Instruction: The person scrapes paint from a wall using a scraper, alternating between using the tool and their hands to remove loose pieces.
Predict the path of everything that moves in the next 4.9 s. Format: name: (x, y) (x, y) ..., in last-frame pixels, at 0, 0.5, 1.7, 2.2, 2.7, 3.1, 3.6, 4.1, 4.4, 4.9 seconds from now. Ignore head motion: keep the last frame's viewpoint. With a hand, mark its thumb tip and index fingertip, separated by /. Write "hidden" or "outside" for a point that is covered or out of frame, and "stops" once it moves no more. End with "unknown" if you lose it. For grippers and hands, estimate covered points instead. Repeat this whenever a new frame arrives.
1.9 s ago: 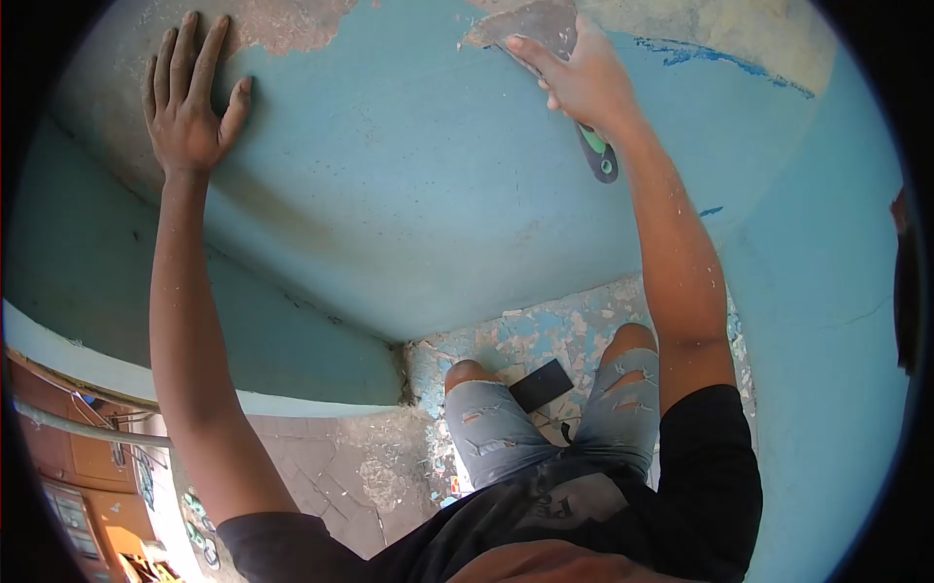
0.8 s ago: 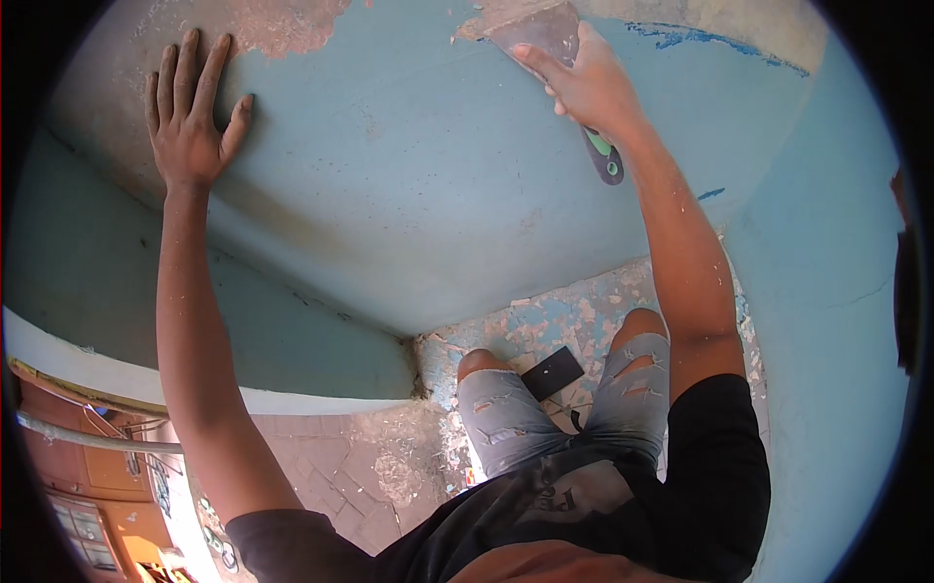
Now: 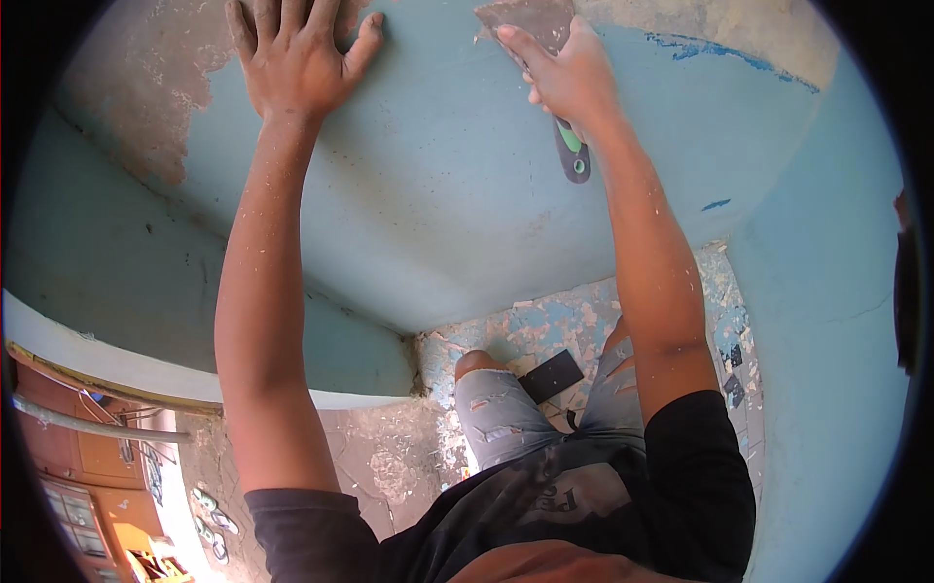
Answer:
metal paint scraper with black and green handle: (546, 70) (555, 91) (558, 68) (547, 66) (538, 70) (540, 56) (539, 69) (536, 53) (536, 60) (553, 84)
right hand: (498, 34)/(543, 47) (506, 51)/(557, 52) (507, 23)/(550, 37) (502, 33)/(546, 45) (492, 22)/(535, 38) (491, 21)/(543, 34) (484, 19)/(533, 27) (482, 7)/(546, 21) (477, 17)/(538, 27) (508, 50)/(559, 47)

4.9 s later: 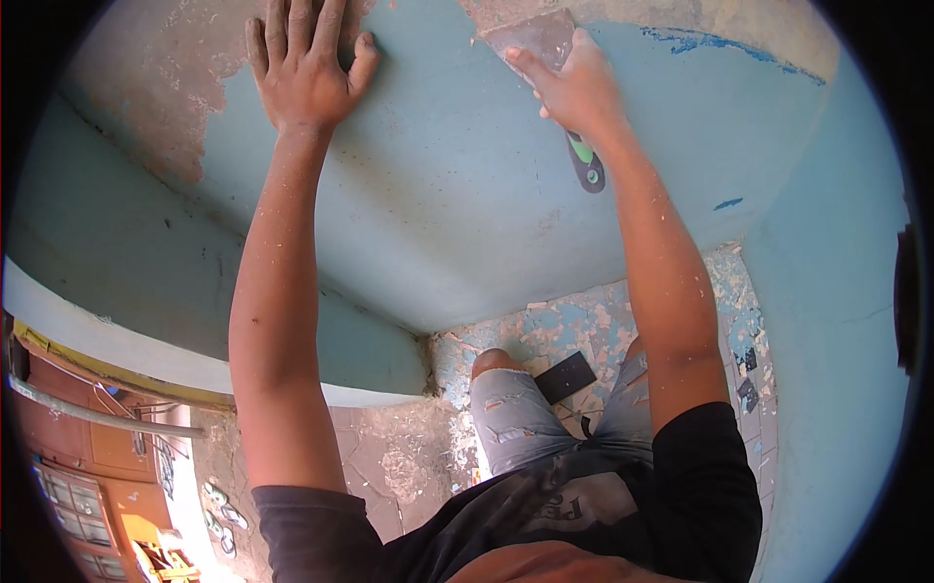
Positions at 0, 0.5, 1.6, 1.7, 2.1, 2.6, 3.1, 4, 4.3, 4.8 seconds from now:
metal paint scraper with black and green handle: (552, 82) (604, 287) (604, 354) (604, 350) (600, 351) (615, 291) (580, 49) (549, 37) (560, 24) (545, 38)
left hand: (354, 36)/outside (370, 33)/outside (564, 86)/(572, 27) (574, 108)/(598, 56) outside (444, 82)/(478, 35) (282, 47)/outside unknown
right hand: (505, 51)/(557, 46) (582, 265)/(594, 266) (612, 323)/(600, 327) (612, 324)/(600, 328) (608, 324)/(596, 328) (615, 285)/(607, 278) (554, 37)/(579, 56) (514, 30)/(561, 28) (521, 17)/(572, 24) (504, 27)/(550, 36)

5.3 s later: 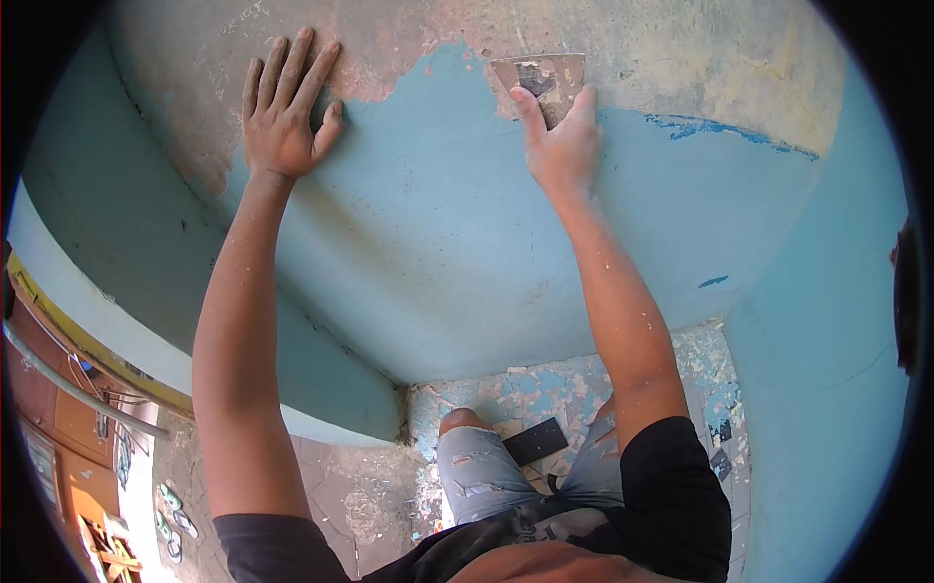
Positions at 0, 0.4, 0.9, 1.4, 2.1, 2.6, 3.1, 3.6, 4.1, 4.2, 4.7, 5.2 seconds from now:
metal paint scraper with black and green handle: (549, 102) (562, 139) (560, 143) (539, 118) (513, 170) (506, 171) (498, 156) (495, 162) (473, 139) (480, 144) (484, 158) (485, 165)
left hand: (332, 96)/(339, 43) (332, 97)/(338, 43) (331, 102)/(324, 47) (332, 103)/(324, 47) (330, 101)/(338, 49) (330, 101)/(341, 50) (333, 110)/(347, 59) (332, 113)/(348, 63) unknown
right hand: (510, 91)/(562, 101) (527, 119)/(568, 123) (523, 126)/(567, 123) (495, 99)/(540, 96) (485, 187)/(528, 101) (476, 189)/(505, 117) (464, 175)/(495, 107) (463, 178)/(498, 110) (445, 151)/(482, 81) (449, 157)/(486, 87) (453, 175)/(483, 106) (456, 179)/(491, 112)

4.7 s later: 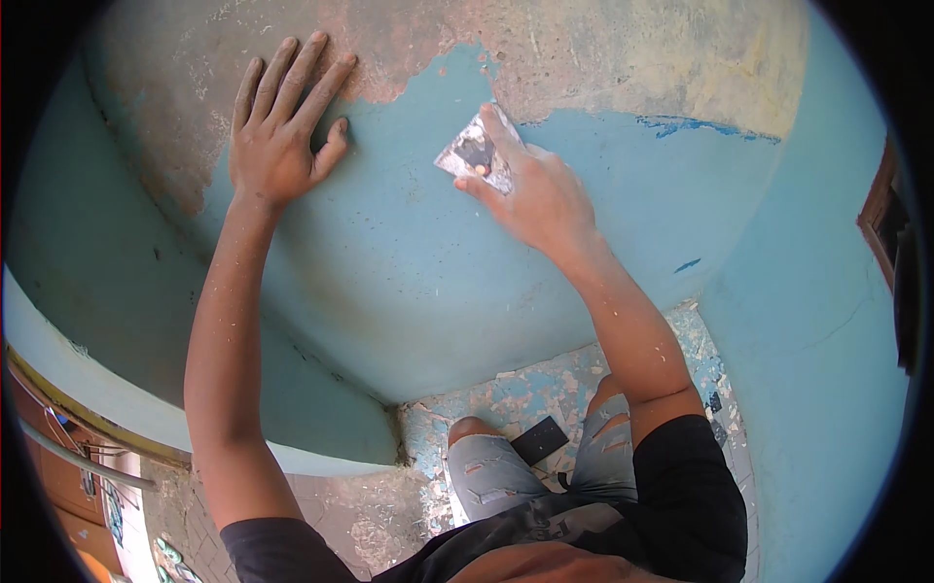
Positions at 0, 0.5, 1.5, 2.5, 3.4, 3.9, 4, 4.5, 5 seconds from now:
metal paint scraper with black and green handle: (493, 163) (496, 170) (495, 140) (482, 117) (483, 135) (484, 141) (469, 110) (476, 139) (480, 147)
right hand: (463, 181)/(490, 110) (467, 185)/(499, 116) (457, 153)/(502, 88) (450, 130)/(492, 58) (453, 155)/(486, 88) (452, 154)/(484, 83) (439, 128)/(476, 59) (442, 154)/(480, 82) (448, 164)/(487, 92)

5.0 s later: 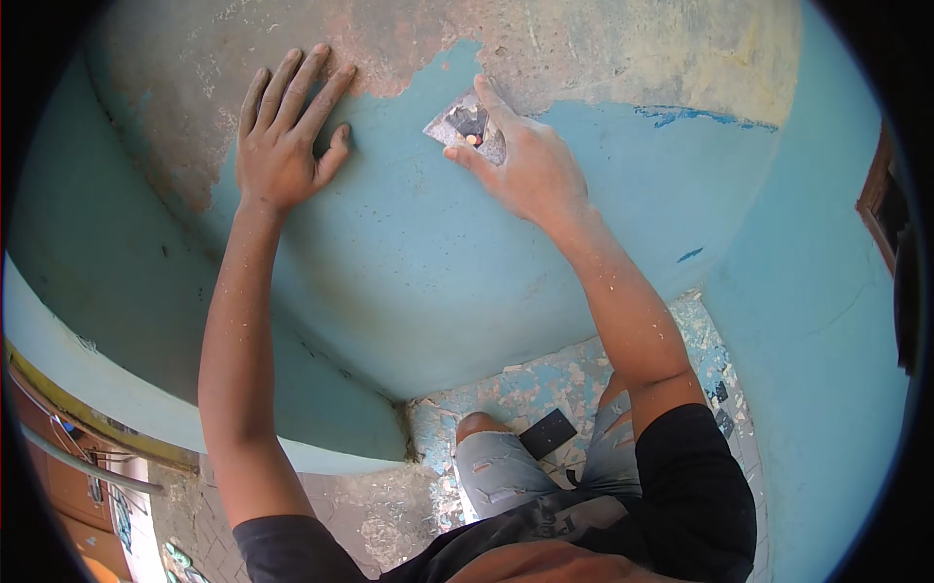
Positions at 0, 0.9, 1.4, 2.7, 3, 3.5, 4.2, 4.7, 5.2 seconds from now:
metal paint scraper with black and green handle: (483, 138) (585, 400) (588, 404) (646, 143) (648, 148) (651, 148) (645, 148) (632, 152) (622, 155)
left hand: (335, 123)/(354, 68) (535, 127)/(520, 53) (511, 101)/(523, 44) (489, 71)/(511, 18) (496, 73)/(521, 21) (488, 72)/(511, 20) (484, 72)/(507, 22) unknown
right hand: (452, 156)/(488, 86) (577, 377)/(575, 377) (597, 373)/(582, 382) (628, 123)/(640, 145) (636, 127)/(646, 145) (635, 128)/(646, 140) (625, 131)/(638, 146) (612, 135)/(625, 148) (604, 138)/(617, 147)

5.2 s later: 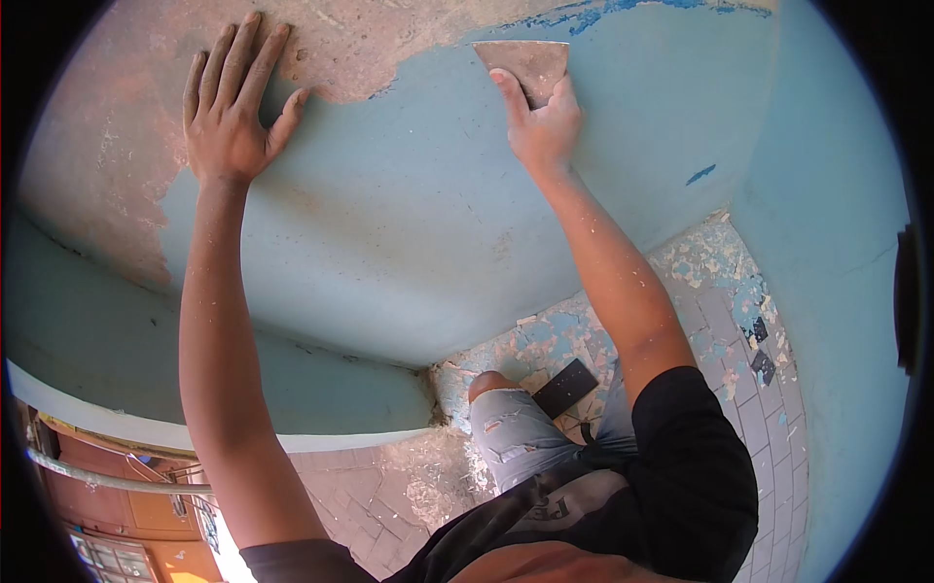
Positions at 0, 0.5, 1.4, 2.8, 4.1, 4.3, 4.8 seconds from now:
metal paint scraper with black and green handle: (531, 85) (559, 65) (560, 71) (575, 78) (541, 75) (519, 84) (523, 83)
right hand: (488, 75)/(530, 74) (513, 56)/(555, 65) (516, 58)/(556, 68) (541, 59)/(569, 72) (487, 71)/(533, 73) (477, 77)/(518, 73) (486, 69)/(533, 73)

